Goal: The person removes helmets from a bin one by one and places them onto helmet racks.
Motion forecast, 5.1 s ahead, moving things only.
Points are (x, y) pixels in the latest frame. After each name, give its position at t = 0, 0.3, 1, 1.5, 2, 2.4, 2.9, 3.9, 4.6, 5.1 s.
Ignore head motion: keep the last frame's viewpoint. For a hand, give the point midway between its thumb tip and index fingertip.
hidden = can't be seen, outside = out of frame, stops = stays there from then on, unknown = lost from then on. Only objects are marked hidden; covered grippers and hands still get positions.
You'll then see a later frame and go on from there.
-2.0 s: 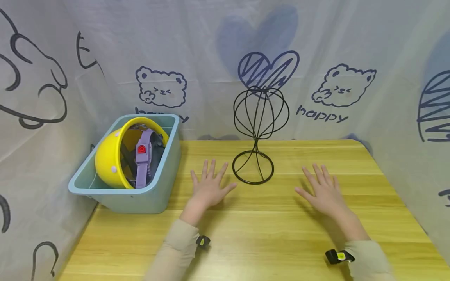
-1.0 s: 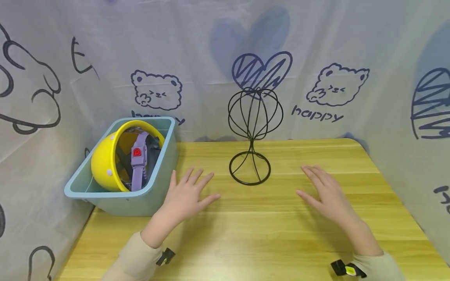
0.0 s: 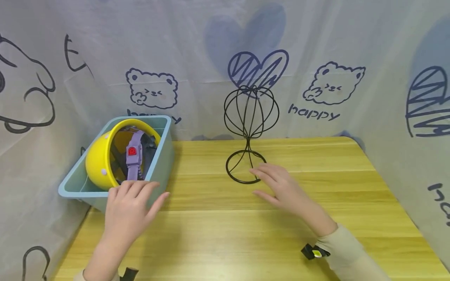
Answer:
left hand: (165, 187) (148, 189) (124, 192) (116, 192) stops
right hand: (249, 179) (230, 178) (204, 181) (191, 174) (173, 163) (161, 158) (147, 149) (127, 157) (129, 154) (139, 153)

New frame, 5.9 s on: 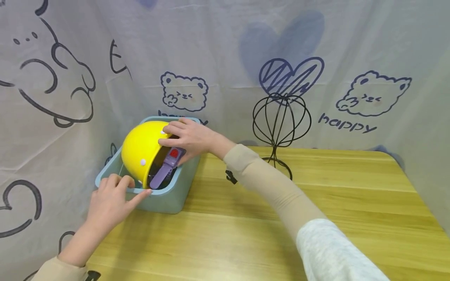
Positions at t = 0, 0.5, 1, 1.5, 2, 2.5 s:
yellow hard hat: (151, 154) (150, 148) (154, 132) (158, 119) (162, 110) (168, 100)
right hand: (170, 155) (171, 147) (177, 135) (182, 125) (187, 120) (194, 112)

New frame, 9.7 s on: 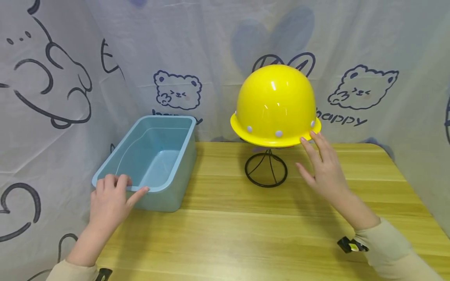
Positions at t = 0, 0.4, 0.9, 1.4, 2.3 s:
right hand: (294, 151) (295, 152) (298, 153) (299, 153) (324, 150)

